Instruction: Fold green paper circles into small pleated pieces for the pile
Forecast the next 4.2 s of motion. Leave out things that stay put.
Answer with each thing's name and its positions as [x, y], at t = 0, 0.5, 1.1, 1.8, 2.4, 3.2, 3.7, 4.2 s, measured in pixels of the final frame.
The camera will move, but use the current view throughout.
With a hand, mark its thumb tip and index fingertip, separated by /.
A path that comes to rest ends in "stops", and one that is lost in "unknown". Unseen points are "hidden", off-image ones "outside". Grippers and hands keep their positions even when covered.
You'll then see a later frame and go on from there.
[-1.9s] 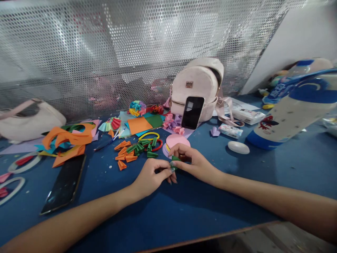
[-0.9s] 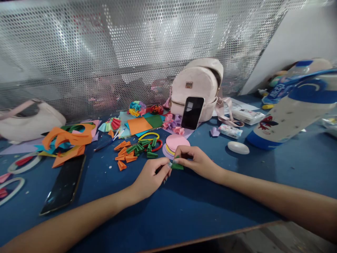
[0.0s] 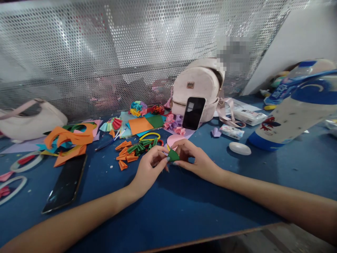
green folded paper piece: [173, 156] [176, 158] [176, 161] [179, 162] [179, 164] [176, 165] stops
left hand: [169, 158]/[169, 154] [167, 160]/[168, 157] [169, 160]/[172, 162] [172, 163]/[177, 166] [176, 168]/[176, 171] [173, 161]/[172, 170] [172, 159]/[171, 168] [173, 163]/[171, 162]
right hand: [174, 162]/[172, 150] [172, 162]/[183, 164] [171, 165]/[184, 167] [173, 169]/[181, 167] [172, 167]/[183, 169] [173, 168]/[177, 173] [174, 164]/[181, 173] [176, 164]/[183, 172]

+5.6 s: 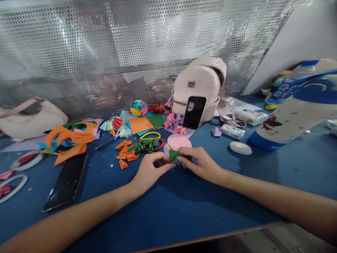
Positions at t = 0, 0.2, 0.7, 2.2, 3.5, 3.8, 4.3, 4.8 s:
green folded paper piece: [174, 156] [175, 154] [173, 161] [168, 176] stops
thin metal stick tool: hidden hidden hidden [186, 175] [173, 180] [170, 175] hidden hidden
left hand: [175, 165]/[170, 167] [171, 160]/[168, 165] [167, 164]/[163, 173] [171, 178]/[172, 173] [168, 170]/[168, 171] [166, 169]/[166, 172] [167, 169]/[168, 172] [166, 168]/[168, 173]
right hand: [176, 158]/[184, 166] [176, 159]/[184, 166] [177, 158]/[180, 166] [181, 166]/[179, 165] [176, 172]/[176, 171] [176, 169]/[174, 170] [172, 166]/[172, 167] [172, 164]/[172, 166]

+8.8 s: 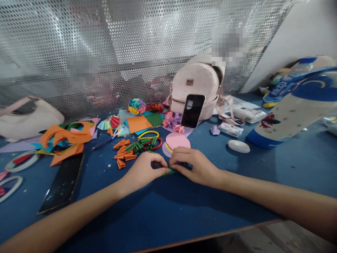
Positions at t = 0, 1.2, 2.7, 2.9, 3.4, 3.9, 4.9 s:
green folded paper piece: [171, 171] [170, 167] [168, 159] [169, 155] [163, 160] [163, 159] [170, 168]
left hand: [169, 171]/[168, 174] [166, 166]/[166, 171] [169, 167]/[169, 157] [165, 161]/[168, 155] [159, 157]/[160, 159] [158, 156]/[161, 158] [166, 161]/[168, 173]
right hand: [172, 164]/[172, 169] [174, 162]/[172, 166] [178, 159]/[176, 162] [177, 157]/[177, 161] [176, 159]/[171, 161] [180, 151]/[174, 155] [175, 159]/[173, 161]

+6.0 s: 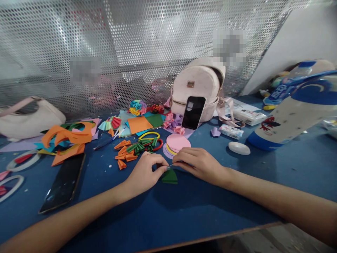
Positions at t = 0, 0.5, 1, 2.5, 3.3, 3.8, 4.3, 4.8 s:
green folded paper piece: [170, 177] [172, 177] [173, 177] [172, 181] [172, 175] [171, 168] [172, 173] [174, 172]
left hand: [167, 167]/[168, 174] [168, 169]/[166, 175] [170, 172]/[168, 176] [169, 176]/[165, 178] [171, 173]/[167, 177] [170, 172]/[168, 172] [168, 171]/[168, 175] [169, 169]/[169, 173]
right hand: [175, 164]/[174, 165] [175, 164]/[173, 165] [175, 167]/[173, 169] [172, 171]/[172, 173] [173, 168]/[172, 171] [177, 164]/[175, 169] [173, 167]/[173, 170] [176, 164]/[175, 169]

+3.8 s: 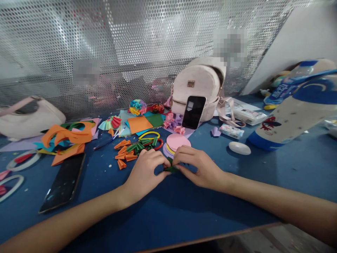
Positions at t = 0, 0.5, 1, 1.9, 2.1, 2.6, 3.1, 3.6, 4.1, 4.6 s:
green folded paper piece: [171, 168] [172, 173] [174, 172] [171, 171] [171, 174] [171, 170] [171, 168] [168, 166] [168, 160] [165, 156]
thin metal stick tool: hidden hidden hidden hidden hidden hidden hidden hidden [178, 150] [187, 165]
left hand: [170, 172]/[168, 172] [168, 171]/[167, 175] [169, 169]/[169, 173] [167, 169]/[168, 172] [167, 170]/[168, 175] [166, 169]/[167, 173] [166, 168]/[167, 174] [168, 165]/[168, 166] [163, 157]/[165, 158] [160, 158]/[165, 154]
right hand: [177, 164]/[175, 169] [173, 167]/[172, 170] [176, 164]/[175, 169] [176, 166]/[175, 168] [175, 168]/[175, 170] [175, 167]/[175, 170] [176, 166]/[176, 169] [175, 161]/[179, 166] [187, 138]/[188, 146] [183, 143]/[194, 151]

